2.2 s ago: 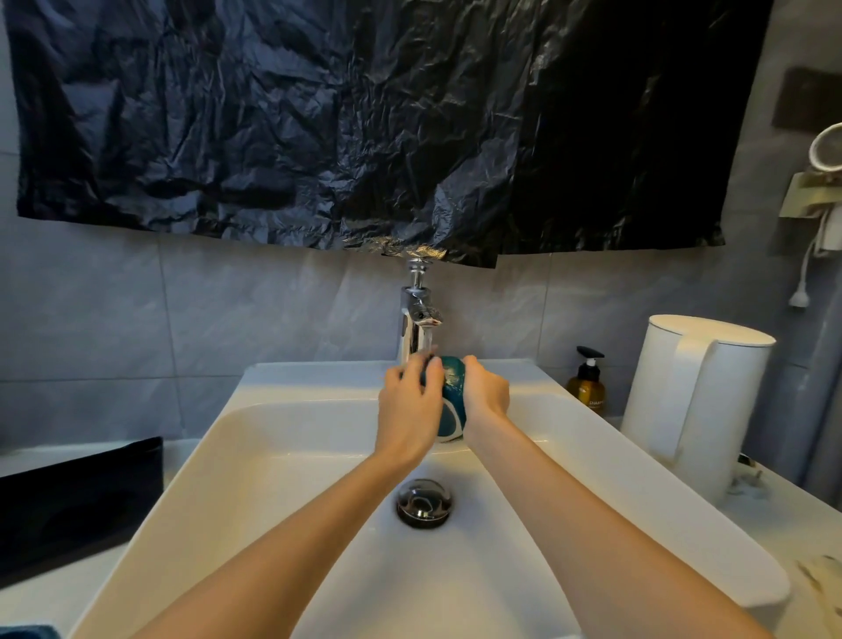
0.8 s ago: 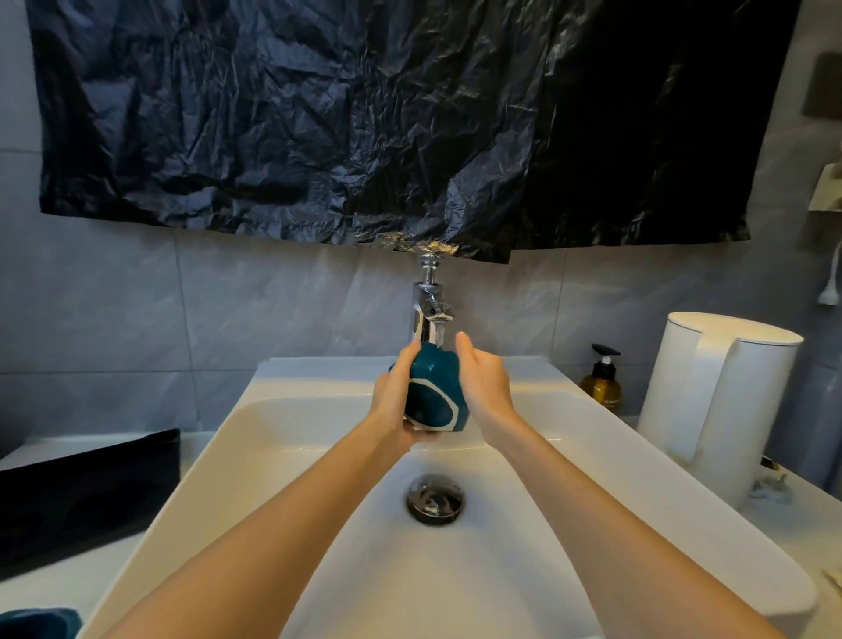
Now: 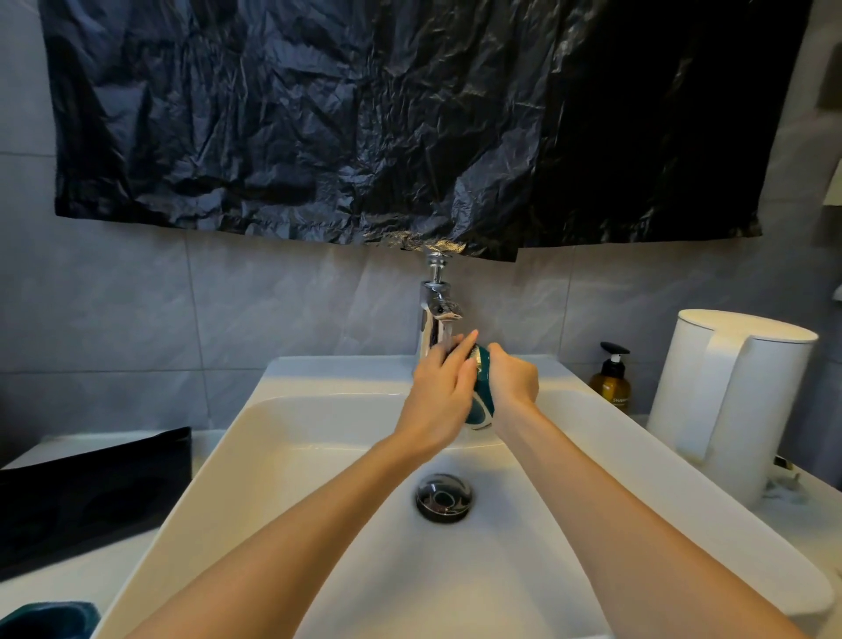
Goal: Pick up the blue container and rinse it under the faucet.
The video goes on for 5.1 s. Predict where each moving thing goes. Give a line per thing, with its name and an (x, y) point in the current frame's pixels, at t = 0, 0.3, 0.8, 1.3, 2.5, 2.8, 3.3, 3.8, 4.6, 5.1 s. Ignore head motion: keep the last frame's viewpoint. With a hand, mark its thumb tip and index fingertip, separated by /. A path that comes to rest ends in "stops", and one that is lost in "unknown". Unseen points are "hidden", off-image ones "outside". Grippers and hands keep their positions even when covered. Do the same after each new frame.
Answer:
teal hexagonal ceramic container: (479, 389) (460, 397) (455, 385) (415, 390) (426, 394) (416, 386) (404, 370) (414, 366) (420, 368) (425, 385)
left hand: (467, 352)/(476, 330) (464, 342)/(464, 364) (439, 338)/(454, 360) (413, 347)/(421, 365) (422, 353)/(430, 363) (406, 347)/(420, 357) (386, 340)/(403, 345) (389, 335)/(405, 341) (408, 322)/(413, 341) (427, 339)/(430, 355)
right hand: (490, 347)/(480, 363) (467, 351)/(460, 364) (462, 354)/(453, 370) (428, 367)/(420, 342) (472, 368)/(449, 342) (460, 366)/(437, 338) (450, 362)/(430, 355) (456, 403)/(436, 362) (442, 430)/(449, 364) (442, 394)/(446, 334)

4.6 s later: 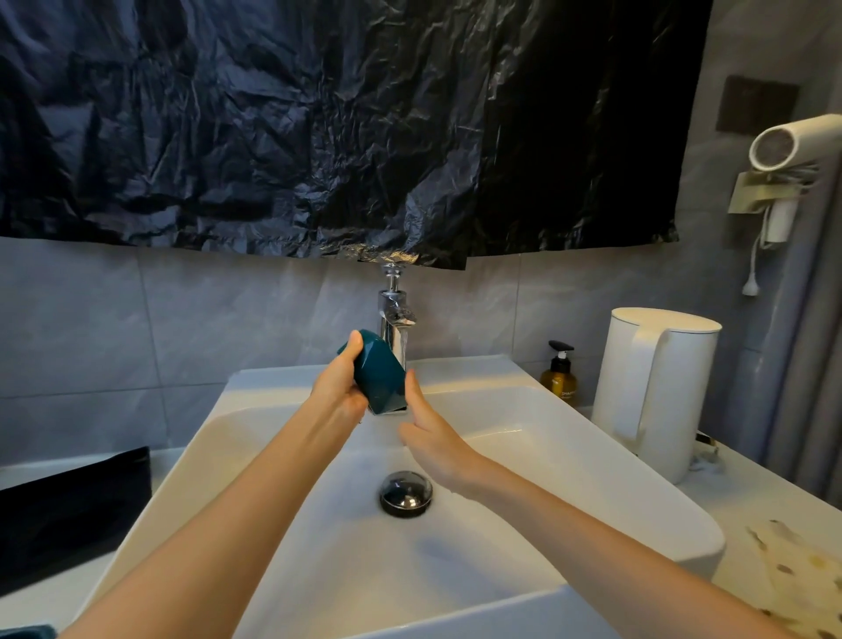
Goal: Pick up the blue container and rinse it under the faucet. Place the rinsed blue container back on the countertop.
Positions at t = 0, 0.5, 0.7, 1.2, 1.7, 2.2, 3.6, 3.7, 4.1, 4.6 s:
teal hexagonal ceramic container: (379, 373) (384, 388) (383, 390) (373, 387) (374, 388) (382, 385) (450, 411) (452, 410) (365, 406) outside
left hand: (366, 329)/(373, 348) (385, 345)/(388, 359) (382, 347)/(389, 361) (368, 350)/(379, 361) (367, 350)/(377, 359) (380, 347)/(387, 358) (420, 386)/(425, 412) (423, 393)/(422, 417) (321, 380)/(343, 412) outside
right hand: (401, 428)/(406, 368) (400, 396)/(402, 340) (399, 390)/(392, 343) (401, 387)/(391, 344) (403, 389)/(389, 398) (412, 275)/(389, 247) (446, 364)/(442, 394) (444, 361)/(442, 389) (339, 431)/(380, 385) outside

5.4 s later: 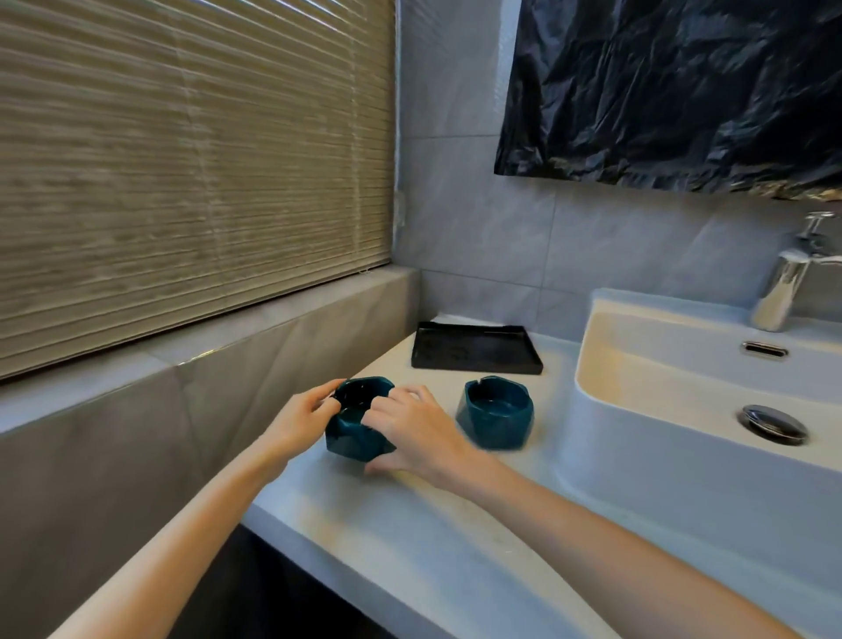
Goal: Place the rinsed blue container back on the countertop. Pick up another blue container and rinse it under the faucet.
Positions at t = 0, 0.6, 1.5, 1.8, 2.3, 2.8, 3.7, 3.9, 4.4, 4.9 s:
teal hexagonal ceramic container: (359, 419) (337, 437) (364, 438) (364, 438) (364, 438) hidden hidden hidden hidden hidden
teal hexagonal ceramic container: (496, 412) (496, 412) (486, 411) (479, 402) (542, 305) (780, 360) (833, 368) (805, 348) (786, 317) (794, 315)
left hand: (335, 397)/(362, 382) (316, 419)/(337, 397) (458, 392)/(457, 373) (468, 383)/(459, 376) (537, 280)/(537, 290) (779, 346)/(803, 326) (827, 374)/(838, 345) (801, 347)/(793, 347) (788, 303)/(772, 305) (794, 300)/(779, 302)
right hand: (364, 470)/(372, 430) (346, 480)/(355, 445) (500, 427)/(495, 411) (487, 420)/(481, 405) (579, 287)/(570, 288) outside/(814, 349) outside outside (825, 221)/(813, 203) (838, 224)/(815, 191)

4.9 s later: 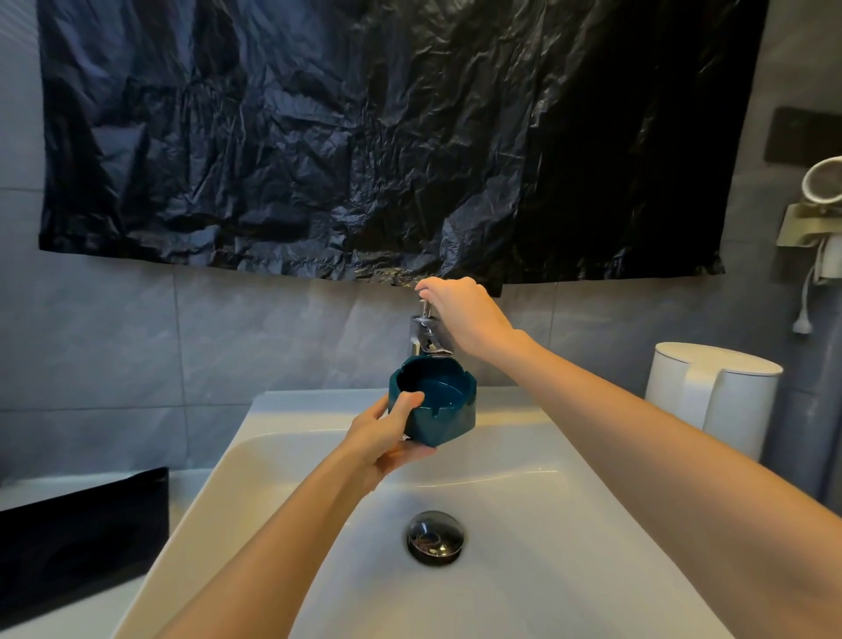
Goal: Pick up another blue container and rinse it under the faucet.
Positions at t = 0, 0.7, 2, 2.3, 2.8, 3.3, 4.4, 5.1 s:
teal hexagonal ceramic container: (433, 399) (422, 413) (434, 437) (436, 443) (420, 429) stops
left hand: (421, 396)/(415, 393) (410, 410)/(396, 389) (418, 424)/(422, 417) (420, 432)/(421, 410) (409, 422)/(397, 387) (411, 419)/(395, 382) (399, 412)/(399, 390) (402, 412)/(404, 390)
right hand: (440, 310)/(418, 280) (471, 424)/(439, 414) (417, 483)/(410, 457) (425, 487)/(419, 470) (448, 472)/(420, 460) (430, 484)/(410, 473) (421, 465)/(415, 457) (405, 472)/(406, 457)

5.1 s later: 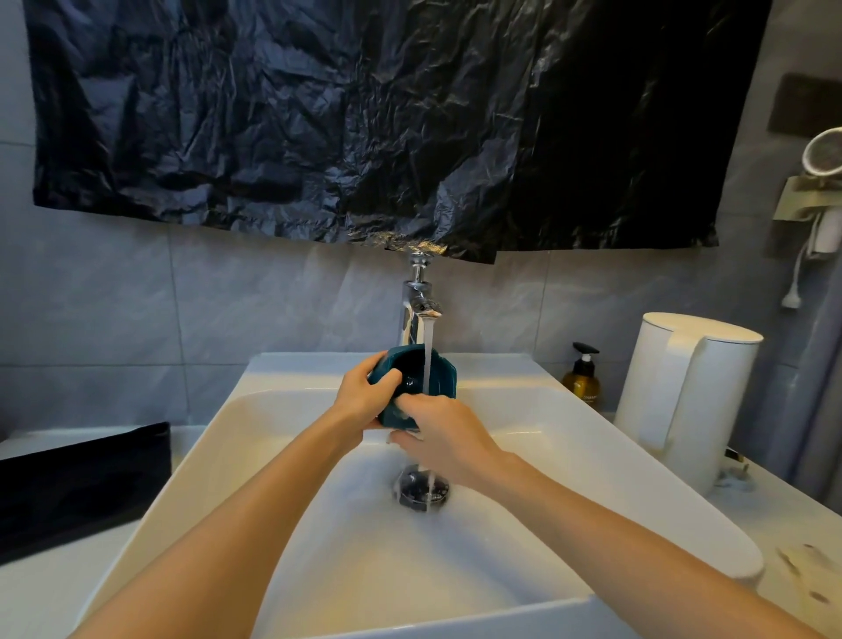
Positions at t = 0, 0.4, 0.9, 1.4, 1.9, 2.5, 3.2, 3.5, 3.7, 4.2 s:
left hand: (392, 371)/(395, 351) (406, 377)/(398, 348) (385, 368)/(382, 352) (385, 372)/(383, 359) (403, 385)/(390, 365) (384, 381)/(377, 364) (393, 375)/(388, 364) (386, 370)/(381, 352) (387, 378)/(387, 358) (381, 380)/(381, 356)
right hand: (394, 426)/(396, 413) (399, 418)/(412, 411) (418, 434)/(413, 429) (420, 439)/(424, 429) (407, 415)/(407, 402) (436, 427)/(420, 423) (437, 429)/(435, 430) (402, 424)/(401, 416) (408, 435)/(400, 421) (398, 436)/(390, 435)

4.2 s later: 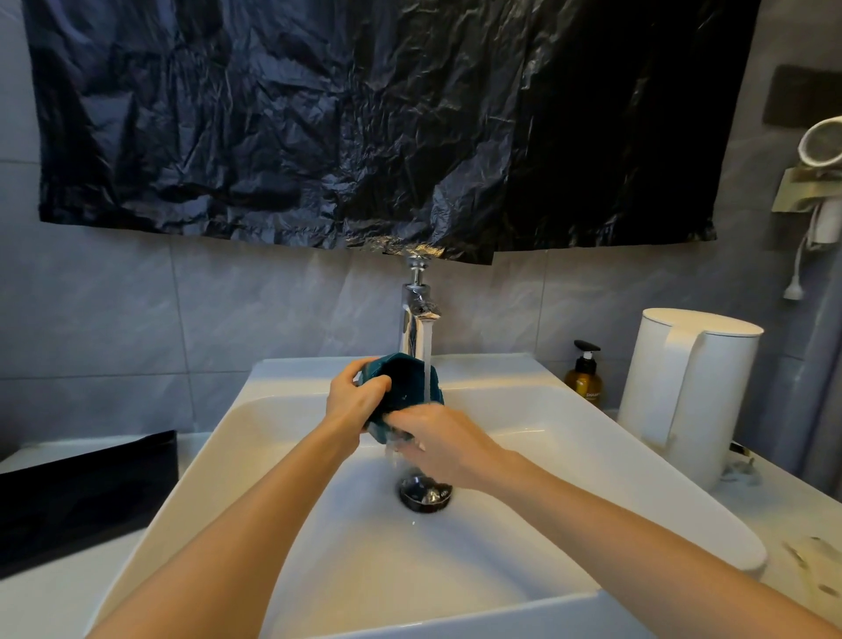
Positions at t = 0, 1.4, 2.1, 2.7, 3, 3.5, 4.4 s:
teal hexagonal ceramic container: (400, 395) (392, 402) (410, 401) (416, 409) (405, 409) (395, 405) (397, 410)
left hand: (383, 383)/(382, 359) (385, 374)/(387, 352) (400, 370)/(400, 376) (410, 378)/(411, 393) (397, 372)/(393, 369) (393, 367)/(388, 364) (380, 384)/(386, 374)
right hand: (400, 438)/(392, 437) (415, 440)/(425, 433) (404, 436)/(400, 417) (401, 446)/(409, 403) (412, 452)/(398, 448) (426, 446)/(432, 438) (423, 451)/(431, 442)

